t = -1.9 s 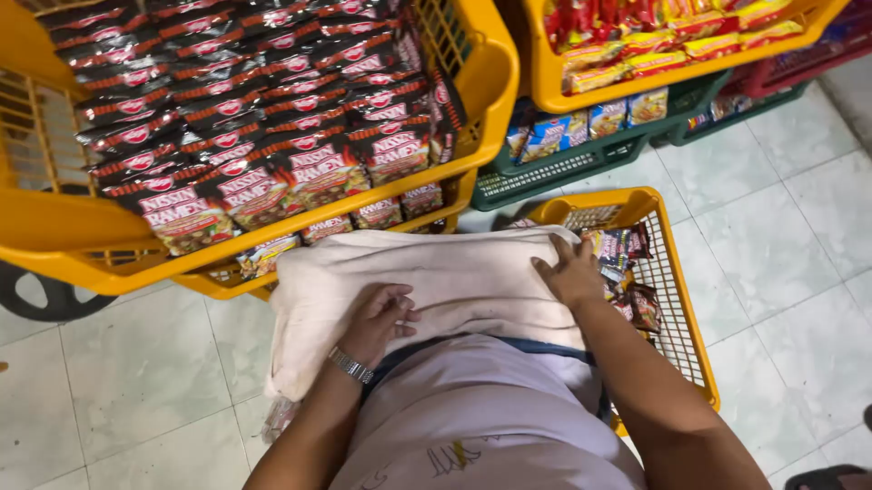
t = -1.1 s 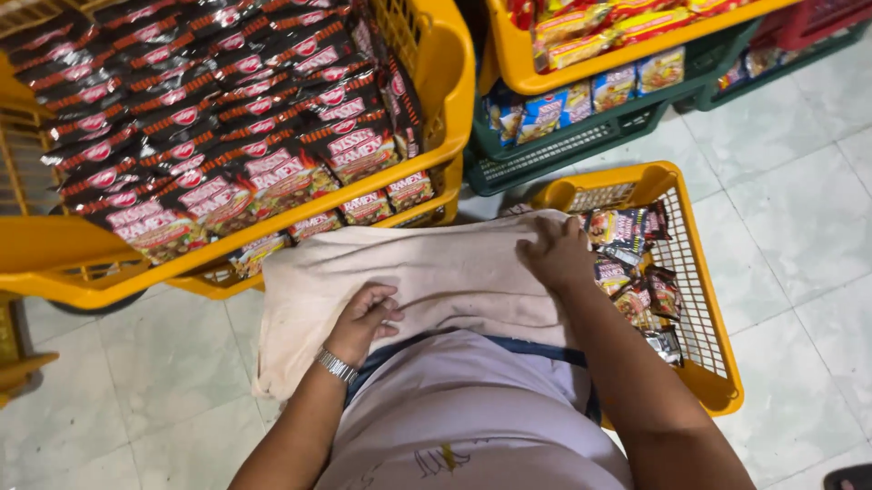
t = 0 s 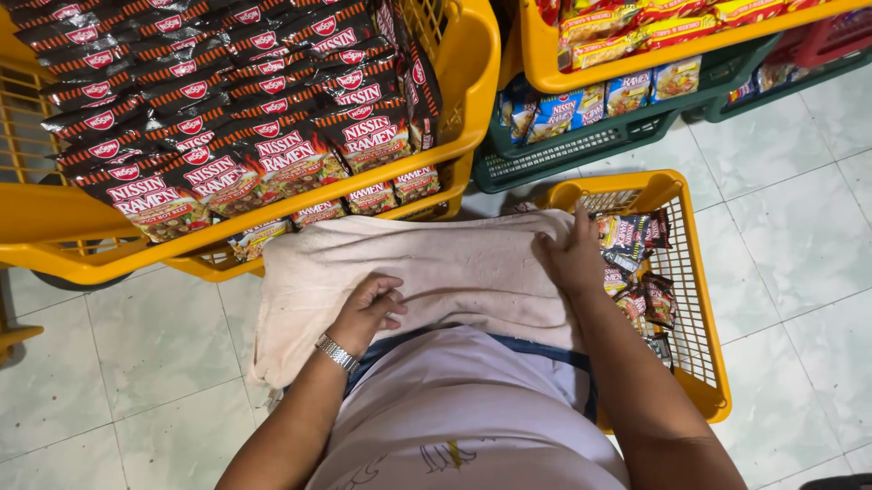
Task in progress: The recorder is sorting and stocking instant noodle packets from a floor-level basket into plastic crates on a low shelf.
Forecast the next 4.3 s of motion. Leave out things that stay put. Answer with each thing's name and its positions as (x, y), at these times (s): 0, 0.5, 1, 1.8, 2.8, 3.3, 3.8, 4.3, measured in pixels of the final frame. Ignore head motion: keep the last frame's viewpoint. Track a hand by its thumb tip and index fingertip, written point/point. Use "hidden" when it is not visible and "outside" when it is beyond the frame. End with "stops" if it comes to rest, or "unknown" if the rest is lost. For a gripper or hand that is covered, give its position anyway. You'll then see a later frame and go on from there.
navy Nissin ramen packet: (621, 233) (621, 233) (621, 233) (621, 233) (621, 233) (621, 233) (594, 228) (695, 230)
right hand: (539, 239)/(576, 203) (562, 234)/(620, 203) (749, 205)/(849, 201) (554, 219)/(554, 204) (611, 262)/(626, 265) (602, 264)/(623, 269) (583, 254)/(588, 256) (736, 239)/(739, 240)

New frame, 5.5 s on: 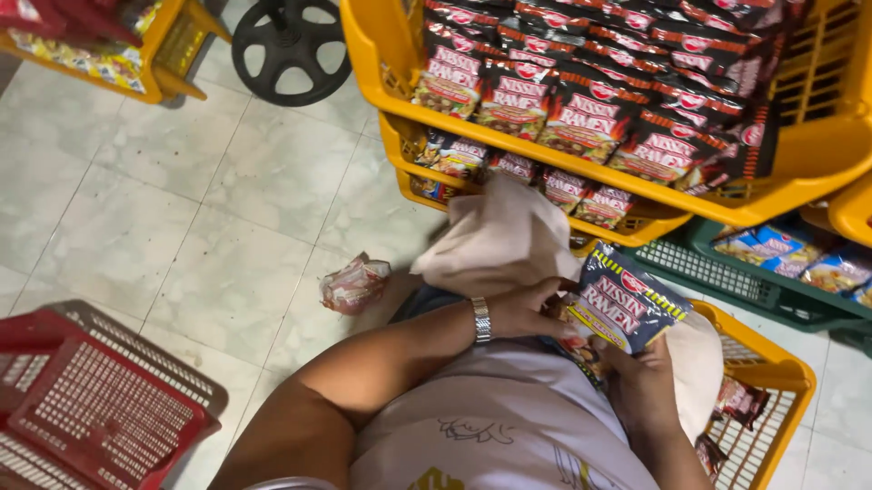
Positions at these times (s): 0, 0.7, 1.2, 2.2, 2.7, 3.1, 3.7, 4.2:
navy Nissin ramen packet: (617, 306) (527, 241) (490, 219) (475, 181) (435, 167) (424, 147) hidden hidden
left hand: (572, 335)/(580, 289) (516, 267)/(519, 242) (467, 239)/(473, 219) (466, 238)/(453, 194) (445, 214)/(419, 177) (422, 180)/(404, 147) (428, 162)/(421, 146) (421, 174)/(416, 168)
right hand: (597, 342)/(615, 307) (665, 344)/(685, 311) (642, 318)/(646, 293) (479, 209)/(471, 215) (471, 231)/(472, 199) (650, 309)/(665, 280) (677, 345)/(704, 338) (676, 343)/(703, 338)

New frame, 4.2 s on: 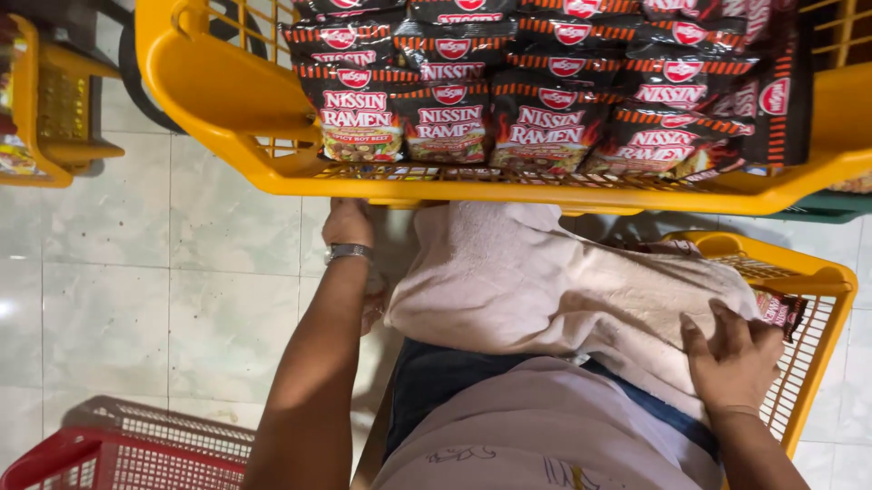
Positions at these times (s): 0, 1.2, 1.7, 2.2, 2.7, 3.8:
cream towel: (559, 293) (559, 293) (582, 303) (528, 270) (586, 295) (493, 306)
left hand: (362, 201)/(355, 195) (401, 258)/(406, 237) (430, 274)/(433, 248) (427, 273)/(428, 253) (389, 271)/(394, 255) (461, 308)/(472, 277)
right hand: (686, 329)/(715, 314) (739, 360)/(686, 342) (788, 391)/(781, 372) (756, 354)/(749, 338) outside (710, 306)/(687, 288)

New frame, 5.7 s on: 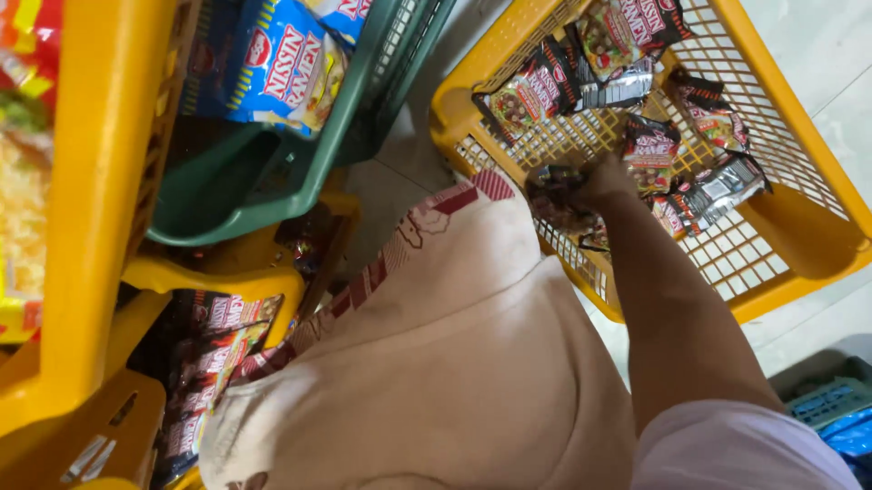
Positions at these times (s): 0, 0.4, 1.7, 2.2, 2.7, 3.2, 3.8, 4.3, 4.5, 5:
cream towel: (436, 374) (436, 374) (436, 374) (436, 374) (436, 374) (436, 374) (436, 374) (436, 374) (436, 374) (413, 377)
navy Nissin ramen packet: (559, 180) (639, 168) outside outside outside outside hidden hidden hidden hidden
right hand: (565, 198)/(581, 175) (640, 181)/(642, 155) outside outside/(344, 466) outside outside (406, 467)/(392, 408) (403, 453)/(378, 404) (427, 462)/(408, 410) (489, 361)/(509, 337)

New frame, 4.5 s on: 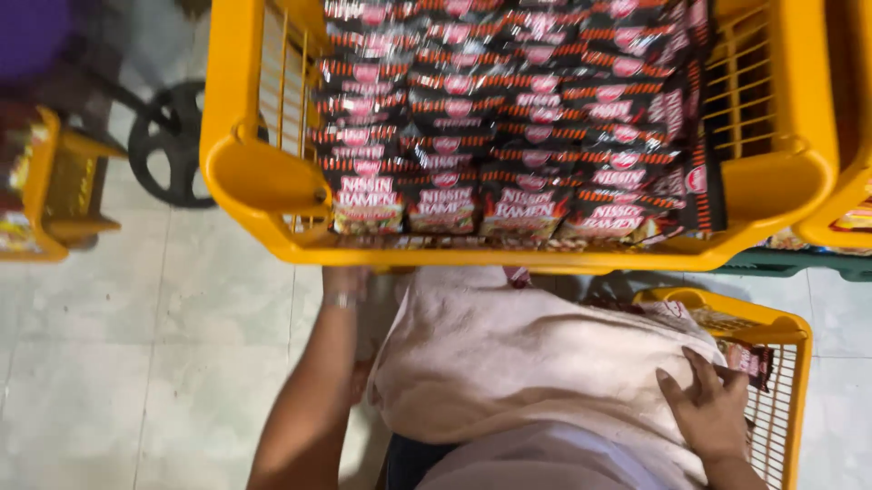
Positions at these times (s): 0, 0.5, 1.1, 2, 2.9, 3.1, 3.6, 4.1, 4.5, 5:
cream towel: (538, 361) (571, 351) (615, 377) (557, 366) stops
black and red Nissin ramen packet: hidden hidden hidden (688, 405) (688, 405) (688, 405) (685, 416) outside (774, 474) outside
left hand: (355, 232)/(351, 214) (404, 322)/(402, 303) (467, 340)/(472, 314) (465, 329)/(471, 307) (478, 332)/(488, 309) (477, 335)/(482, 311) (474, 338)/(477, 311) (483, 350)/(485, 323) (567, 420)/(575, 387) (545, 399)/(551, 376)
right hand: (660, 384)/(687, 354) (732, 373)/(687, 378) (779, 426)/(761, 406) outside (639, 404)/(652, 411) (635, 407)/(647, 403) (649, 414)/(651, 399) outside (856, 428)/(839, 413) (694, 440)/(690, 431)

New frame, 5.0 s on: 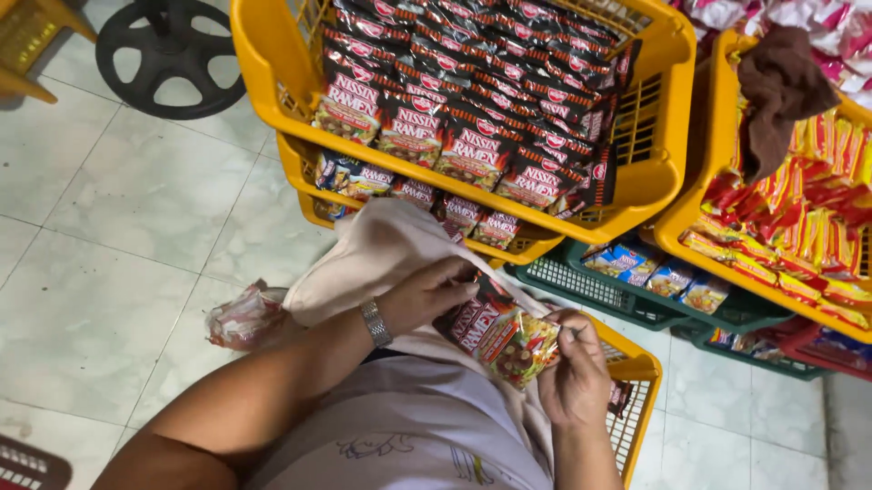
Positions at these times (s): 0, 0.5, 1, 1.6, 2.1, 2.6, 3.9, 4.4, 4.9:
black and red Nissin ramen packet: (500, 331) (492, 320) (486, 354) (483, 341) (520, 309) (566, 242) (625, 78) stops
left hand: (473, 289)/(481, 280) (462, 284)/(460, 282) (498, 332)/(515, 323) (475, 302)/(474, 295) (483, 336)/(489, 307) (465, 321)/(475, 311) (467, 297)/(477, 294) (451, 286)/(463, 281) (439, 289)/(448, 283)
right hand: (568, 334)/(567, 327) (546, 342)/(547, 337) (491, 348)/(495, 318) (501, 334)/(500, 307) (555, 298)/(549, 274) (556, 283)/(560, 272) (629, 118)/(654, 100) (622, 426)/(638, 421) outside

